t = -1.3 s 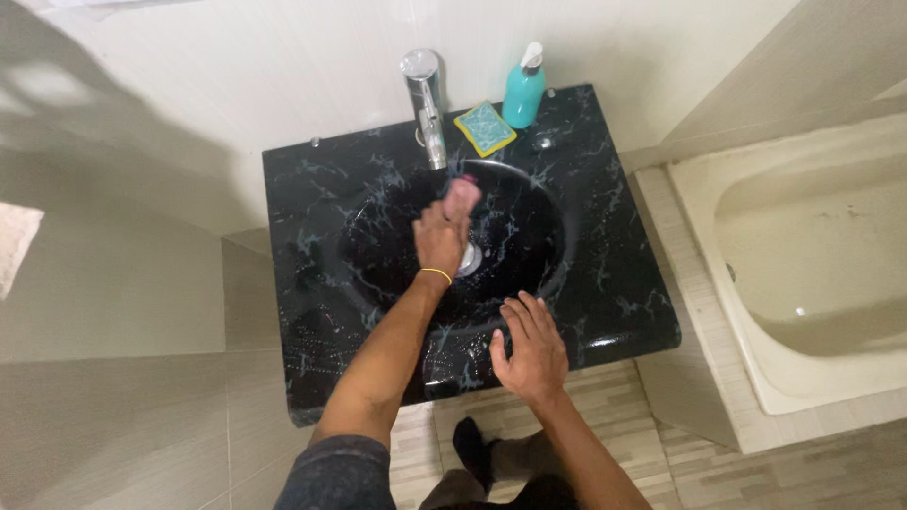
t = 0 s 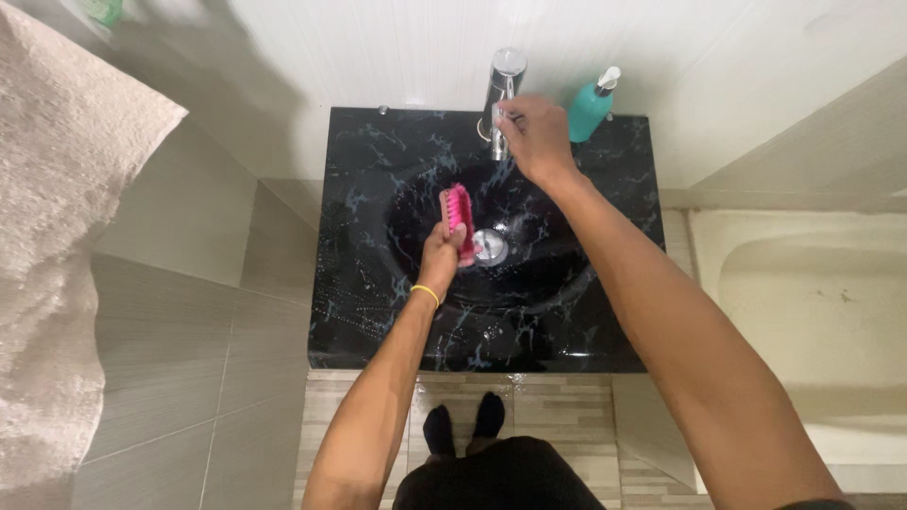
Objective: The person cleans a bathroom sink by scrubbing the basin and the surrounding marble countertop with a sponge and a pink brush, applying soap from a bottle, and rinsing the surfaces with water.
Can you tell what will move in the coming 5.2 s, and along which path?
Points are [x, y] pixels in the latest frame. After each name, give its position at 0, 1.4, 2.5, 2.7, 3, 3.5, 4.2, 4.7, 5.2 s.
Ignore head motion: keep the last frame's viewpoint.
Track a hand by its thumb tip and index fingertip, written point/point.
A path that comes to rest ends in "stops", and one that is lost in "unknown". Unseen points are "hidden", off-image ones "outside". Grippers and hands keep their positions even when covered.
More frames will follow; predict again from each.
pink scrub brush: [458, 222] [465, 208] [506, 183] [502, 194] [488, 206] [496, 220] [570, 183] [582, 108] [586, 106]
chrome faucet handle: [507, 69] [506, 59] [521, 55] stops
left hand: [462, 225]/[461, 219] [484, 216]/[459, 211] [474, 153]/[507, 161] [483, 164]/[509, 177] [474, 186]/[487, 180] [470, 186]/[489, 191] [558, 155]/[570, 155] [567, 74]/[580, 79] [568, 74]/[580, 76]
right hand: [494, 117]/[500, 98] [509, 108]/[508, 83] [554, 129]/[542, 141] [522, 169]/[507, 180] [510, 158]/[496, 164] [507, 155]/[509, 171] [638, 66]/[633, 56] [634, 82]/[629, 56] [637, 77]/[632, 57]

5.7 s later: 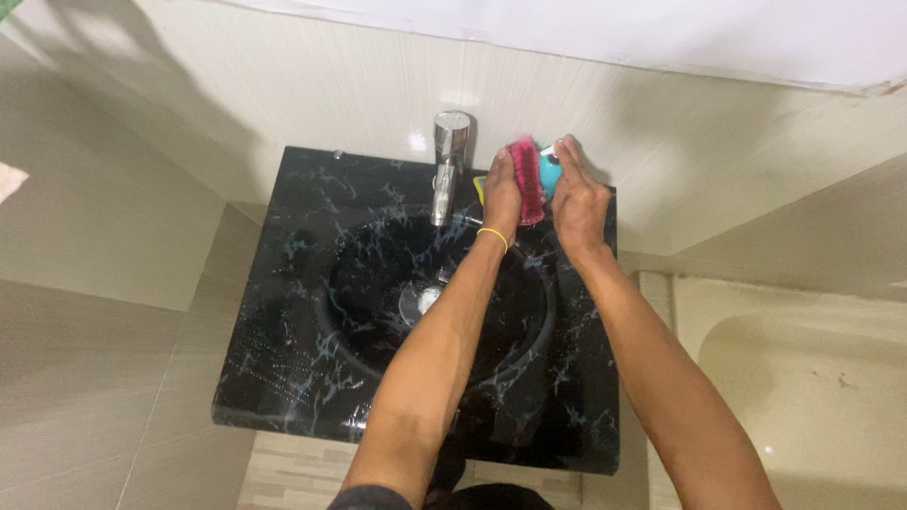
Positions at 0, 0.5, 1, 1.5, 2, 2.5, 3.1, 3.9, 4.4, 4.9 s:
pink scrub brush: [526, 180] [524, 171] [519, 175] [517, 184] [392, 273] [416, 286] [442, 301] [454, 336] [449, 306] [445, 314]
chrome faucet handle: [452, 129] [452, 129] [452, 129] [452, 129] [452, 129] [452, 129] [431, 128] [429, 167] stops
left hand: [503, 148]/[527, 147] [514, 149]/[504, 129] [506, 154]/[502, 136] [496, 158]/[510, 148] [383, 288]/[407, 259] [423, 330]/[416, 308] [440, 312]/[441, 279] [453, 338]/[457, 296] [458, 317]/[447, 279] [355, 296]/[364, 263]
right hand: [568, 167]/[562, 143] [570, 166]/[564, 138] [569, 169]/[563, 136] [565, 176]/[558, 142] [513, 298]/[515, 278] [473, 357]/[479, 340] [411, 151]/[418, 133] [461, 237]/[465, 203] [486, 401]/[494, 370] [493, 394]/[502, 361]

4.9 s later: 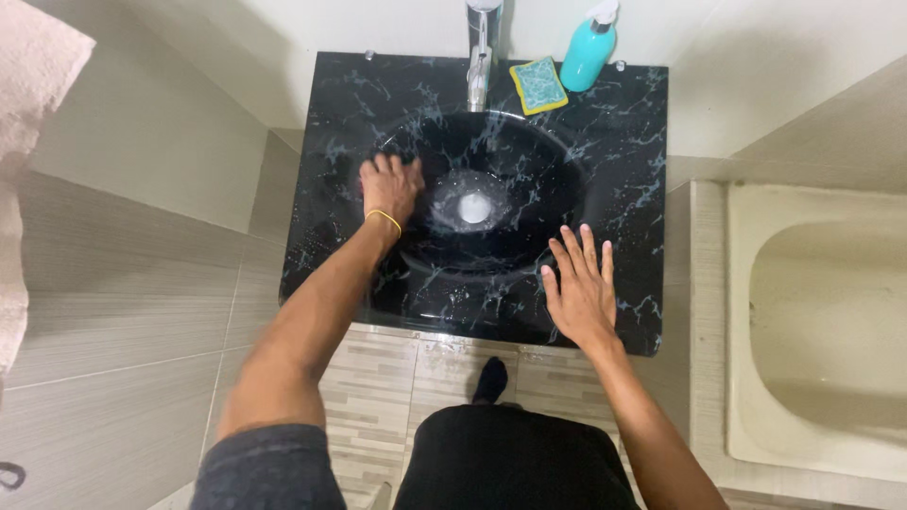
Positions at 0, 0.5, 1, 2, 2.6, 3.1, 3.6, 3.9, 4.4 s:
pink scrub brush: [495, 206] [491, 215] [487, 224] [523, 246] [489, 249] [461, 266] [466, 269] [371, 248] [321, 225]
left hand: [407, 187]/[414, 155] [449, 236]/[443, 236] [506, 237]/[485, 214] [526, 257]/[529, 241] [493, 268]/[491, 243] [462, 287]/[466, 250] [458, 286]/[462, 252] [379, 263]/[358, 234] [333, 235]/[309, 206]
right hand: [546, 269]/[554, 240] [542, 267]/[550, 240] [544, 269]/[553, 241] [545, 269]/[554, 240] [536, 275]/[553, 238] [535, 276]/[551, 244] [489, 299]/[499, 266] [509, 290]/[527, 256] [511, 292]/[533, 252]

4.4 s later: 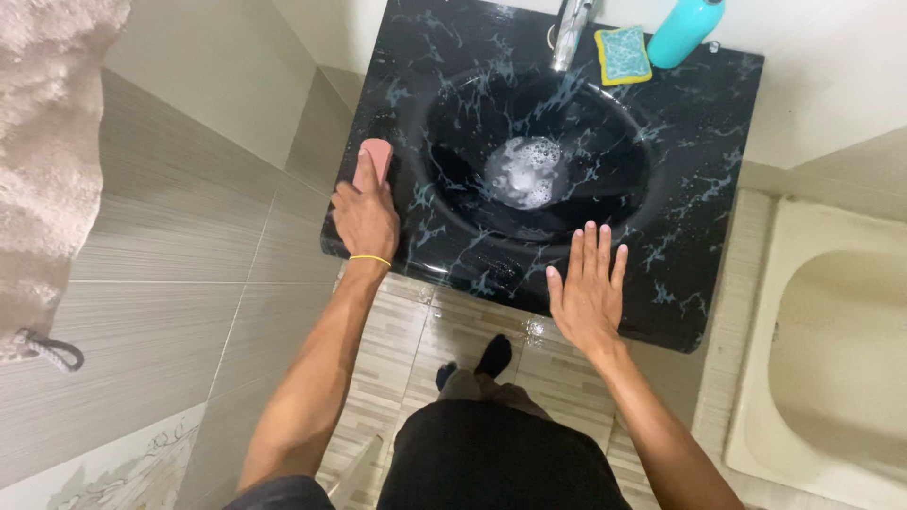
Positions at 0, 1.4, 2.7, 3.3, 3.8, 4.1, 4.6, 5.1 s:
pink scrub brush: [371, 169] [504, 53] [511, 7] stops
yellow and blue sponge: [622, 55] [622, 55] [653, 15] outside [689, 2] [687, 3] [682, 4] [672, 14]
left hand: [381, 182]/[362, 148] [473, 6]/[480, 49] outside outside outside outside outside outside
right hand: [551, 269]/[581, 232] [560, 257]/[578, 234] [728, 38]/outside [745, 12]/outside [742, 11]/outside [742, 7]/outside [735, 16]/outside [754, 8]/outside

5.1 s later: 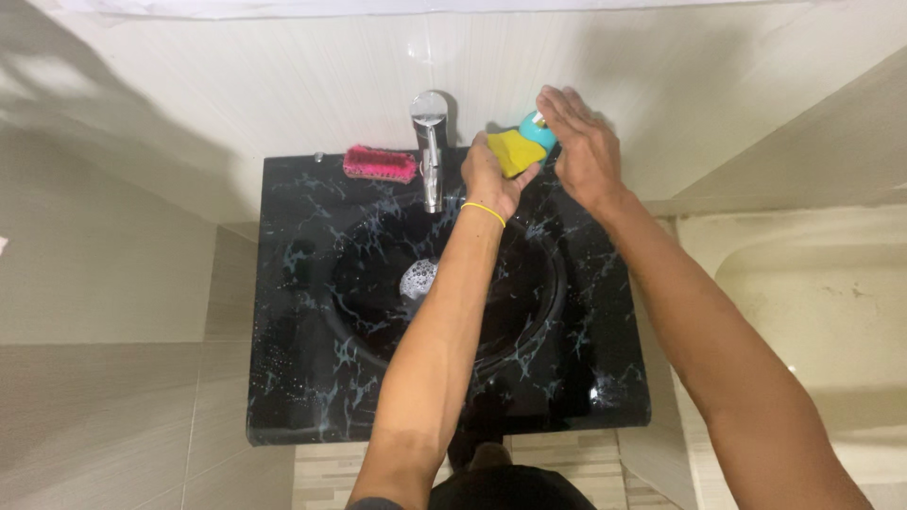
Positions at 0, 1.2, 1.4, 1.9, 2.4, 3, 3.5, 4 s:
yellow and blue sponge: [514, 152] [501, 215] [459, 239] [442, 218] [433, 223] [378, 255] [342, 312] [326, 325]
chrome faucet handle: [428, 113] [428, 113] [428, 113] [419, 111] [420, 112] [443, 142] stops
left hand: [481, 133]/[503, 133] [489, 205]/[491, 195] [460, 238]/[452, 219] [412, 200]/[435, 193] [419, 199]/[430, 209] [386, 233]/[394, 255] [382, 302]/[338, 320] [348, 290]/[331, 328]
right hand: [574, 141]/[543, 101] [546, 132]/[531, 88] [451, 133]/[442, 98] [420, 157]/[413, 114] [420, 138]/[418, 110] [465, 228]/[462, 205] [471, 346]/[478, 340] [473, 346]/[479, 342]

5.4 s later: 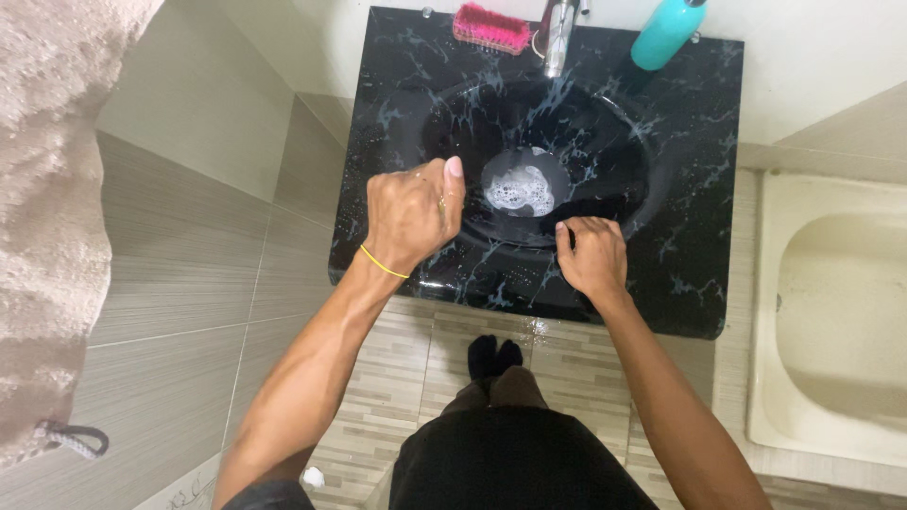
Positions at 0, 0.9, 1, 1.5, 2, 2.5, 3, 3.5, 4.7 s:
yellow and blue sponge: [441, 201] [457, 222] [401, 174] [514, 242] [500, 201] [529, 239] [394, 208] [404, 208] [479, 230]
left hand: [459, 160]/[440, 197] [480, 238]/[477, 212] [420, 191]/[416, 158] [505, 236]/[498, 229] [522, 227]/[507, 216] [535, 247]/[521, 241] [403, 214]/[393, 207] [425, 205]/[404, 208] [492, 257]/[482, 248]
right hand: [560, 224]/[565, 226] [562, 226]/[567, 226] [563, 227]/[567, 227] [561, 228]/[566, 228] [563, 224]/[567, 225] [568, 225]/[573, 229] [568, 222]/[574, 227] [548, 258]/[568, 228] [599, 252]/[634, 217]

